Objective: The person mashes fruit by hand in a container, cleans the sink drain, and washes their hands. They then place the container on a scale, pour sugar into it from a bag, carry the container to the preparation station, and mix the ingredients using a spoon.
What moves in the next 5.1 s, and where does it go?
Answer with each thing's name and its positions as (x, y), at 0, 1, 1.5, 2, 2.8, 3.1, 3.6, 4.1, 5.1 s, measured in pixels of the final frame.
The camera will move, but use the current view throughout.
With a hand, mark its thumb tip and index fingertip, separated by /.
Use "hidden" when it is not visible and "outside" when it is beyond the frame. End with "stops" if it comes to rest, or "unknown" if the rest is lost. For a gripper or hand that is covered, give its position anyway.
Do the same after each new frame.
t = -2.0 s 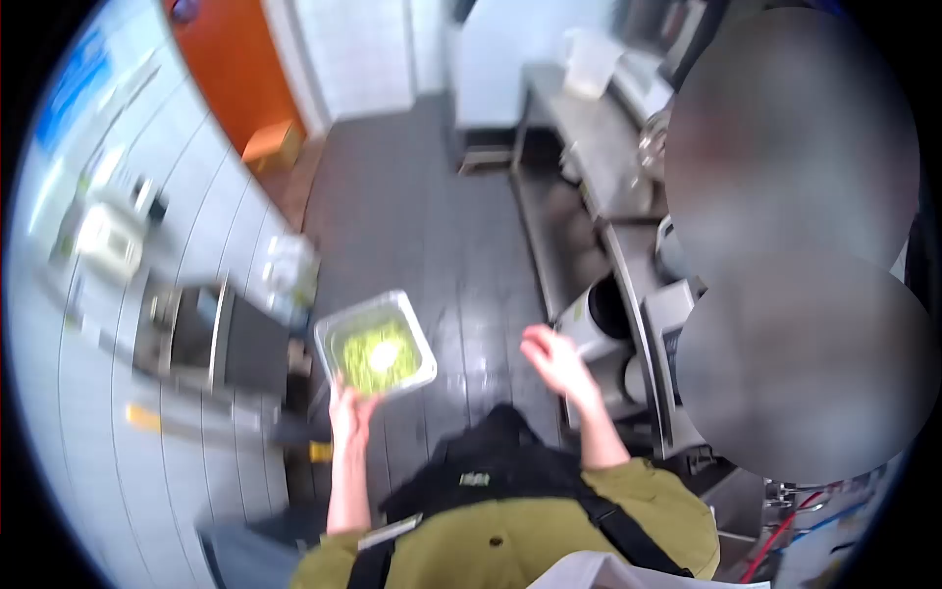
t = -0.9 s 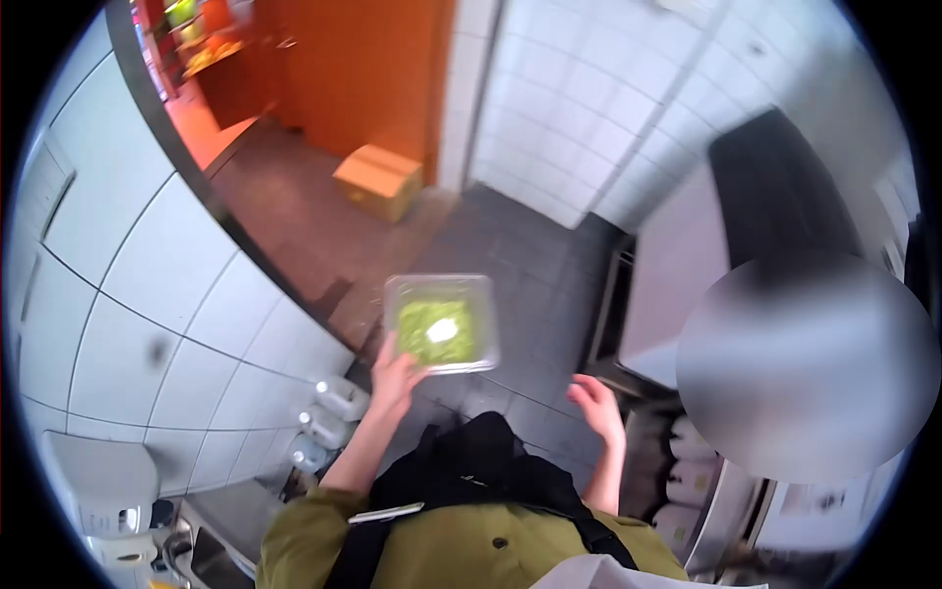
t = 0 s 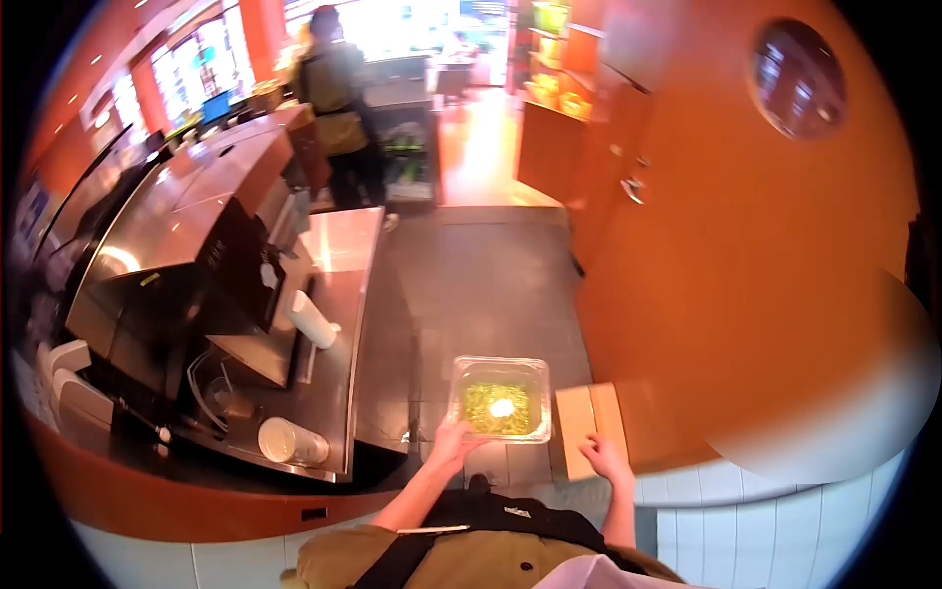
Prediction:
clear container of mashed green fruit with sugar: (499, 401) (410, 162) (328, 154) (246, 174) (181, 186) (170, 186) (179, 161) (194, 145) (193, 144)
left hand: (476, 431)/(476, 408) (403, 171)/(393, 176) (330, 159)/(320, 167) (249, 174)/(241, 185) (181, 183)/(176, 192) (170, 184)/(166, 192) (172, 163)/(172, 166) (186, 146)/(187, 148) (184, 145)/(187, 147)
right hand: (587, 450)/(594, 441) (487, 216)/(490, 217) (420, 181)/(424, 182) (300, 184)/(302, 187) (234, 184)/(236, 186) (204, 173)/(205, 175) (214, 139)/(217, 136) (222, 133)/(228, 128) (210, 136)/(211, 136)

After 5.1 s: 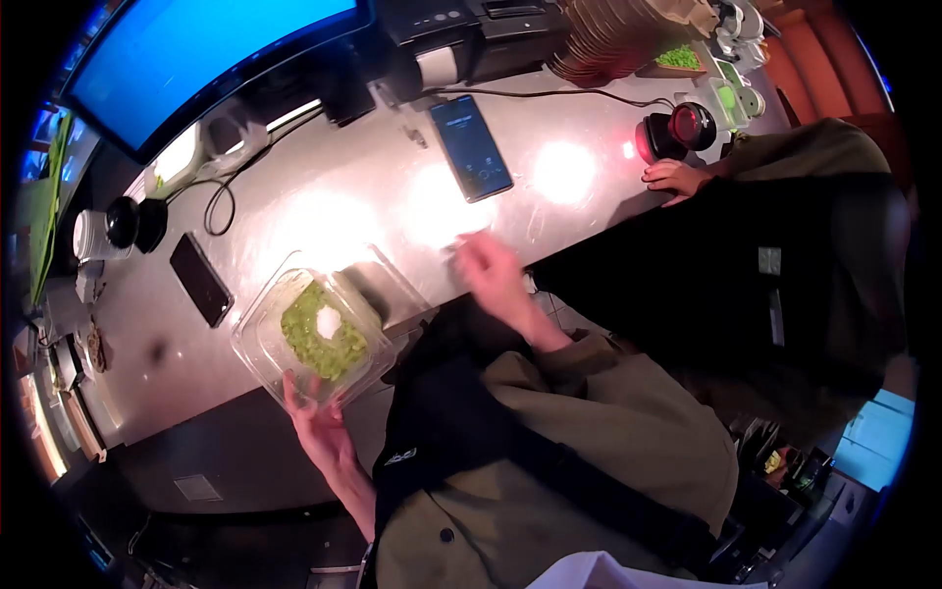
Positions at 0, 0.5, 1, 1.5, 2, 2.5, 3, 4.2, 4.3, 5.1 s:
clear container of mashed green fruit with sugar: (313, 333) (240, 509) (206, 533) (220, 563) (157, 552) (169, 578) outside outside stops
left hand: (311, 406)/(290, 374) (271, 552)/(253, 535) (229, 556)/(227, 549) (228, 571)/(232, 570) (165, 561)/(168, 558) (173, 582)/(177, 581) outside outside stops
right hand: (470, 254)/(466, 245) (283, 472)/(277, 457) (195, 484)/(186, 472) (167, 543)/(167, 539) (126, 514)/(126, 511) (138, 563)/(138, 562) outside outside stops

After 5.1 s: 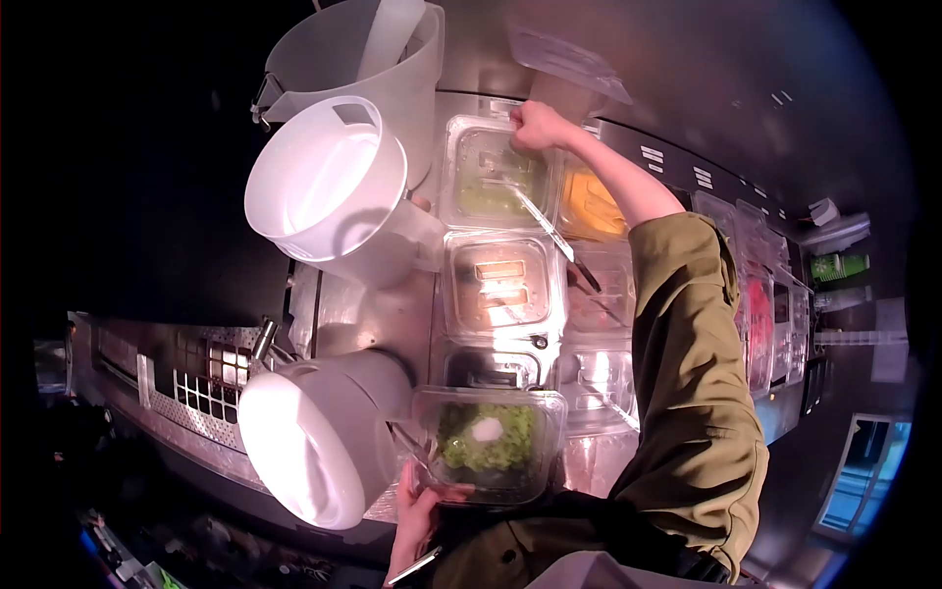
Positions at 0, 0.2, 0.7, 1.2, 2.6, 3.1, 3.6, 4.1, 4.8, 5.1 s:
clear container of mashed green fruit with sugar: (489, 443) (491, 452) (461, 505) (407, 504) (409, 500) (405, 507) (457, 520) stops
clear container of green fruit pulp: (499, 175) (512, 163) (640, 356) (596, 496) (580, 474) stops
clear plastic lid: (499, 171) (512, 158) (655, 397) (604, 558) hidden hidden hidden hidden hidden hidden
long-handled metal spoon: (542, 221) (549, 227) (656, 405) (618, 522) (610, 517) (646, 514) (502, 577) (527, 561) (496, 569) (509, 584)
left hand: (443, 493)/(431, 453) (443, 503)/(429, 457) (426, 553)/(406, 513) (390, 553)/(365, 521) (370, 549)/(367, 534) (381, 542)/(365, 518) (425, 544)/(417, 522) (426, 542)/(428, 524) (427, 545)/(413, 516) (425, 544)/(413, 516)
right hand: (520, 137)/(522, 132) (535, 118)/(534, 112) (672, 279)/(666, 264) (622, 452)/(620, 443) (640, 545)/(645, 522) (671, 522)/(662, 512) outside/(521, 583) (525, 565)/(517, 559) (518, 570)/(494, 572) (523, 584)/(504, 587)

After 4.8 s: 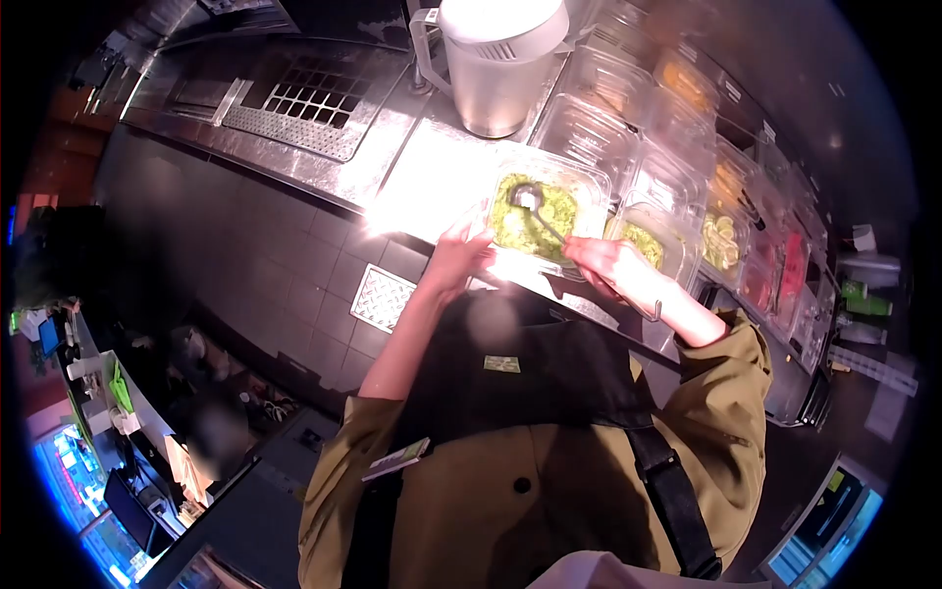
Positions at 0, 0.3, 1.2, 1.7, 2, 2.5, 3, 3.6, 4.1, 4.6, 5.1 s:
clear container of mashed green fruit with sugar: (539, 214) (539, 217) (512, 228) (504, 229) (511, 225) (514, 227) (524, 248) (513, 218) (559, 214) (597, 220) (597, 220)
clear container of green fruit pulp: (648, 246) (648, 246) (648, 246) (648, 246) (648, 246) (648, 246) (648, 246) (648, 246) (648, 246) (648, 246) (653, 275)
long-handled metal spoon: (574, 250) (587, 267) (591, 271) (597, 274) (578, 229) (580, 246) (557, 289) (585, 255) (605, 227) (637, 196) (646, 203)
left hand: (491, 234)/(485, 210) (491, 232)/(484, 211) (488, 229)/(486, 203) (485, 229)/(481, 200) (485, 225)/(484, 197) (487, 224)/(485, 197) (496, 228)/(487, 201) (488, 229)/(492, 214) (495, 221)/(490, 207) (511, 260)/(496, 246) (626, 290)/(623, 277)
right hand: (593, 268)/(574, 247) (600, 277)/(582, 265) (583, 272)/(573, 270) (587, 279)/(578, 273) (581, 244)/(570, 238) (596, 254)/(585, 253) (565, 280)/(555, 272) (602, 236)/(594, 232) (616, 235)/(598, 230) (624, 210)/(612, 203) (633, 219)/(615, 207)

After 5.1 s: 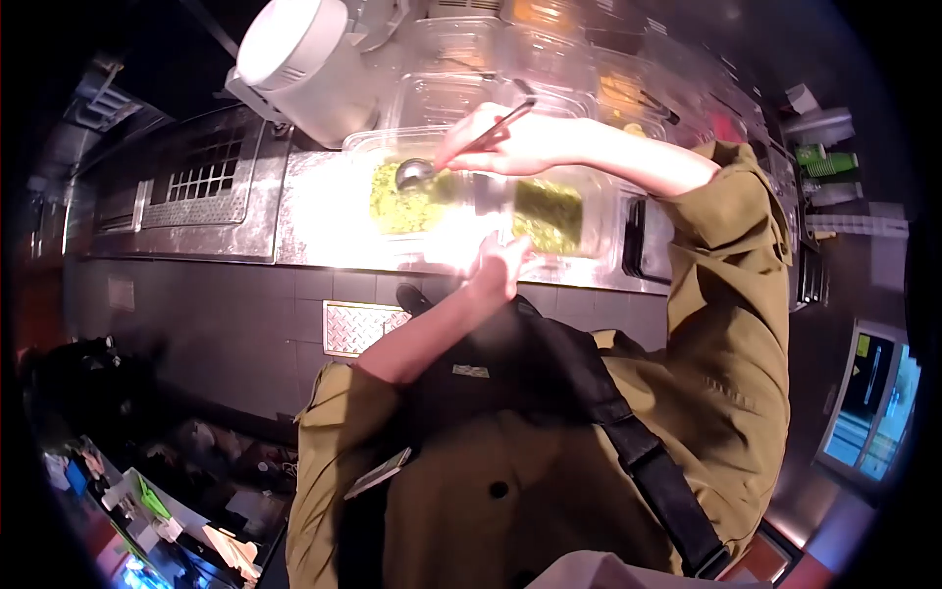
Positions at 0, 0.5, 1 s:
clear container of green fruit pulp: (553, 212) (398, 274) (276, 208)
long-handled metal spoon: (468, 143) (443, 103) (518, 119)
left hand: (525, 238)/(521, 226) (338, 333)/(327, 278) (261, 282)/(236, 243)
right hand: (456, 165)/(439, 163) (442, 110)/(427, 118) (586, 94)/(560, 98)

